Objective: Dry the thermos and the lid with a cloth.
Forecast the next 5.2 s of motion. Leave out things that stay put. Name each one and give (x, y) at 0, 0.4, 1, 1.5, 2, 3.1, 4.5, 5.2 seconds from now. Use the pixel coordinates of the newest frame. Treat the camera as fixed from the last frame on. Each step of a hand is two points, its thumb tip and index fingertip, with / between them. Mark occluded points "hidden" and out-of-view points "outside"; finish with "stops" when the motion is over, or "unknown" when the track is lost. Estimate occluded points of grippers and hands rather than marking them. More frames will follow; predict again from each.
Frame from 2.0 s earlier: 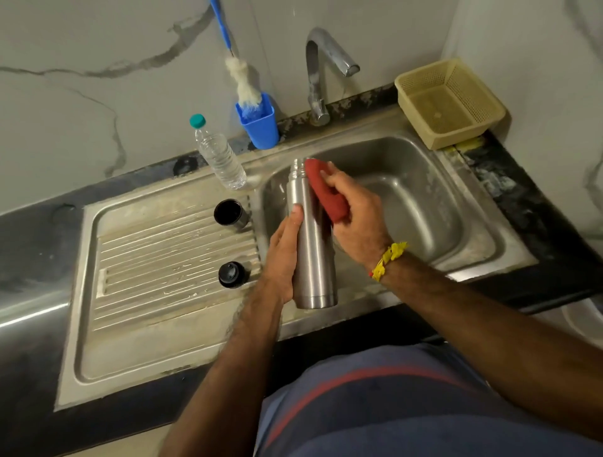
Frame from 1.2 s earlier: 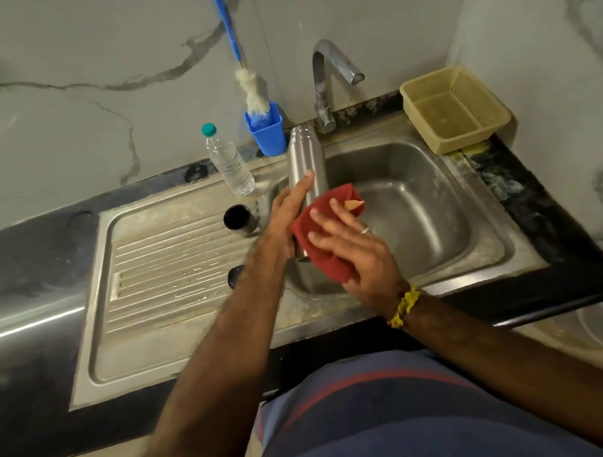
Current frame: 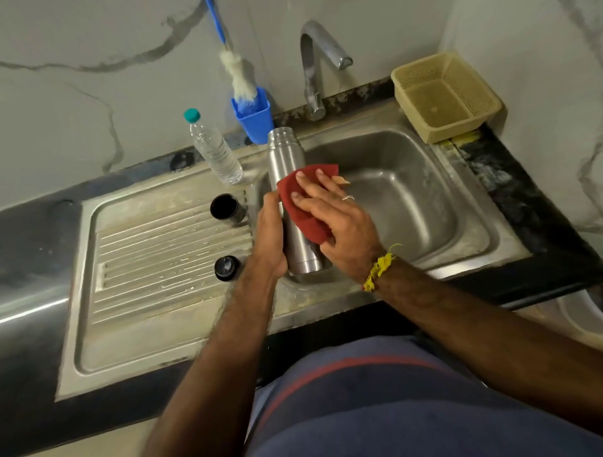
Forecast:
stainless steel thermos: (293, 203) (302, 210) (290, 211) (288, 195) (297, 186) (301, 221) (281, 171) (294, 195)
red cloth: (308, 202) (312, 169) (308, 196) (315, 234) (332, 232) (321, 172) (317, 226) (318, 208)
left hand: (290, 189)/(305, 194) (297, 191)/(303, 195) (283, 189)/(305, 200) (286, 176)/(298, 189) (306, 163)/(302, 182) (303, 209)/(302, 204) (289, 154)/(282, 165) (297, 179)/(304, 191)
right hand: (317, 225)/(298, 191) (317, 192)/(304, 156) (317, 213)/(301, 182) (322, 251)/(305, 226) (340, 243)/(327, 213) (320, 195)/(314, 154) (323, 245)/(307, 222) (325, 224)/(310, 197)

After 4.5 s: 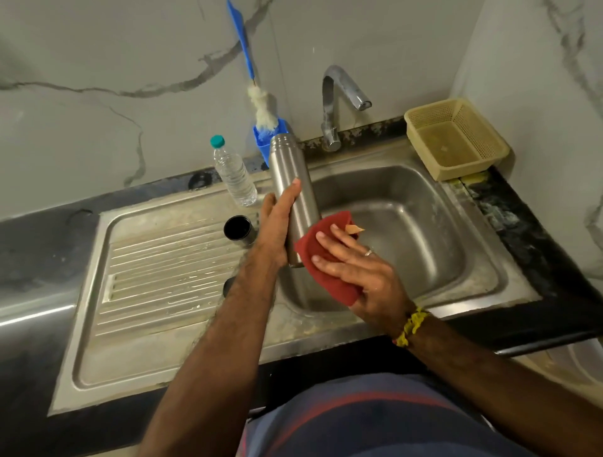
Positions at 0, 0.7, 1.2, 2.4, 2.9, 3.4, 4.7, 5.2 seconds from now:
stainless steel thermos: (297, 200) (307, 224) (320, 245) (302, 217) (292, 217) (299, 229) (315, 255) (302, 224)
red cloth: (329, 256) (330, 238) (324, 215) (327, 247) (333, 260) (325, 244) (334, 215) (330, 254)
left hand: (306, 186)/(297, 194) (311, 209)/(317, 220) (316, 232)/(321, 227) (292, 189)/(303, 203) (268, 193)/(293, 207) (298, 208)/(303, 215) (314, 230)/(319, 231) (308, 206)/(306, 208)
right hand: (333, 275)/(320, 251) (336, 254)/(324, 227) (334, 237)/(316, 206) (336, 262)/(319, 231) (342, 275)/(328, 243) (332, 263)/(316, 234) (339, 240)/(327, 212) (341, 269)/(323, 241)

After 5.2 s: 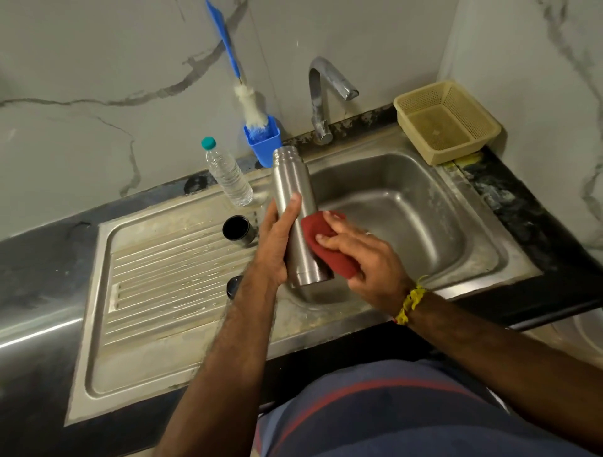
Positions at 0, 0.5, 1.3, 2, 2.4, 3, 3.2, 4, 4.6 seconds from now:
stainless steel thermos: (300, 217) (292, 201) (311, 226) (308, 244) (312, 228) (321, 204) (325, 198) (327, 210) (332, 235)
red cloth: (329, 244) (334, 253) (330, 209) (329, 198) (326, 217) (372, 224) (352, 215) (359, 208) (356, 211)
left hand: (304, 198)/(302, 202) (291, 182)/(288, 189) (296, 206)/(308, 210) (301, 219)/(314, 227) (305, 203)/(320, 207) (303, 182)/(314, 199) (315, 190)/(335, 207) (318, 196)/(346, 206) (358, 246)/(324, 218)
right hand: (341, 258)/(321, 232) (345, 269)/(326, 245) (336, 233)/(322, 203) (334, 211)/(329, 170) (338, 242)/(322, 198) (377, 244)/(371, 200) (346, 237)/(335, 212) (360, 230)/(350, 206) (365, 232)/(351, 193)

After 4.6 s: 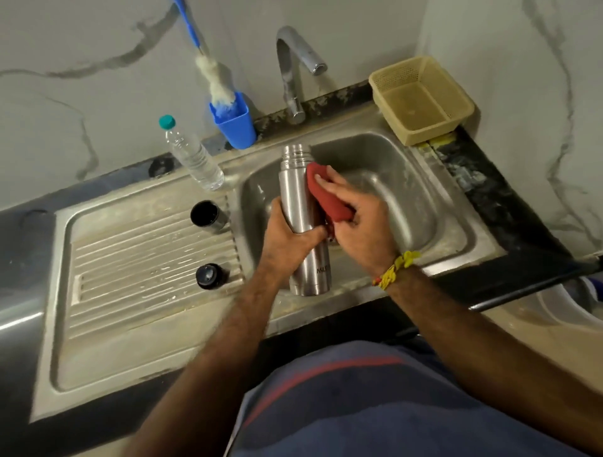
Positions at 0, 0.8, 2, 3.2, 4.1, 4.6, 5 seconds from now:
stainless steel thermos: (304, 219) (279, 224) (277, 222) (257, 260) (113, 296) (117, 295) (119, 295)
red cloth: (327, 194) (309, 199) (327, 197) (292, 216) (265, 255) (263, 261) (275, 260)
left hand: (331, 230)/(296, 201) (294, 261)/(265, 212) (289, 257)/(259, 201) (283, 259)/(244, 243) (156, 295)/(99, 293) (156, 299)/(74, 299) (208, 295)/(165, 286)
right hand: (336, 216)/(322, 175) (313, 230)/(291, 187) (321, 176)/(315, 171) (286, 204)/(288, 195) (258, 239)/(263, 232) (255, 245)/(259, 240) (265, 246)/(273, 238)

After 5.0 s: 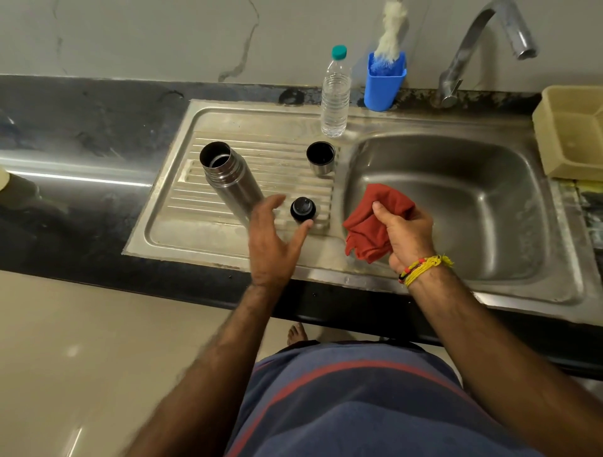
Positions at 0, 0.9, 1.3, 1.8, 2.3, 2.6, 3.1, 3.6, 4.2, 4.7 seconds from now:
red cloth: (373, 221) (404, 202) (410, 208) (429, 192) (439, 183) (445, 181) (464, 187) (443, 171) (448, 166) (437, 196)
black thermos stopper: (302, 209) (379, 196) (389, 178) (397, 166) (405, 171) (424, 152) (449, 156) (422, 189) (422, 161) (415, 171)
left hand: (308, 222)/(279, 197) (402, 208)/(393, 183) (411, 191)/(400, 166) (417, 183)/(411, 157) (416, 172)/(415, 164) (414, 155)/(423, 168) (435, 158)/(436, 159) (429, 192)/(417, 183) (410, 160)/(421, 170) (423, 180)/(404, 166)
right hand: (373, 204)/(380, 201) (406, 224)/(408, 183) (410, 218)/(414, 187) (430, 203)/(429, 169) (434, 193)/(437, 162) (436, 197)/(433, 171) (477, 173)/(484, 160) (444, 178)/(429, 157) (443, 183)/(460, 145) (437, 180)/(444, 165)

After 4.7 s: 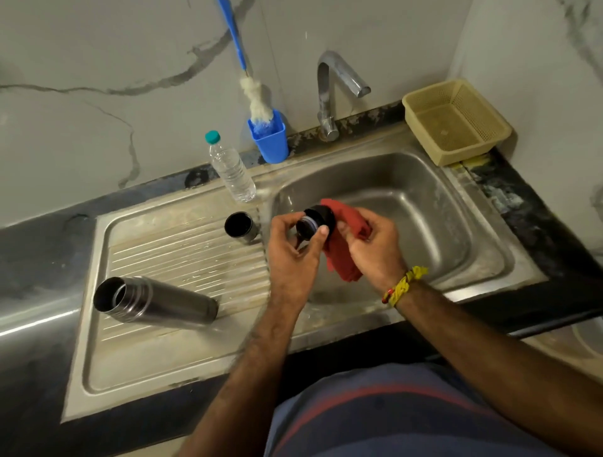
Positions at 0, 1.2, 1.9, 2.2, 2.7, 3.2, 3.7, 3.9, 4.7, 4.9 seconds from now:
red cloth: (345, 237) (304, 256) (330, 237) (339, 229) (349, 228) (353, 227) (347, 249) (348, 239) (348, 248) (356, 250)
black thermos stopper: (316, 223) (273, 260) (253, 294) stops
steel cup lid with black interior: (241, 227) (241, 227) (241, 227) (239, 224) (295, 233) (314, 231) (320, 243) (327, 238) (327, 251) (332, 238)
left hand: (326, 228)/(305, 221) (294, 262)/(275, 253) (259, 245)/(212, 232) (259, 229)/(230, 220) (307, 251)/(292, 218) (307, 244)/(316, 207) (324, 220)/(325, 236) (324, 208)/(326, 228) (328, 218)/(337, 243) (329, 210)/(341, 221)
right hand: (340, 221)/(337, 210) (302, 259)/(287, 237) (321, 235)/(321, 224) (333, 232)/(332, 220) (344, 214)/(341, 208) (348, 231)/(352, 210) (327, 252)/(339, 230) (336, 246)/(348, 222) (339, 252)/(350, 233) (333, 241)/(358, 224)

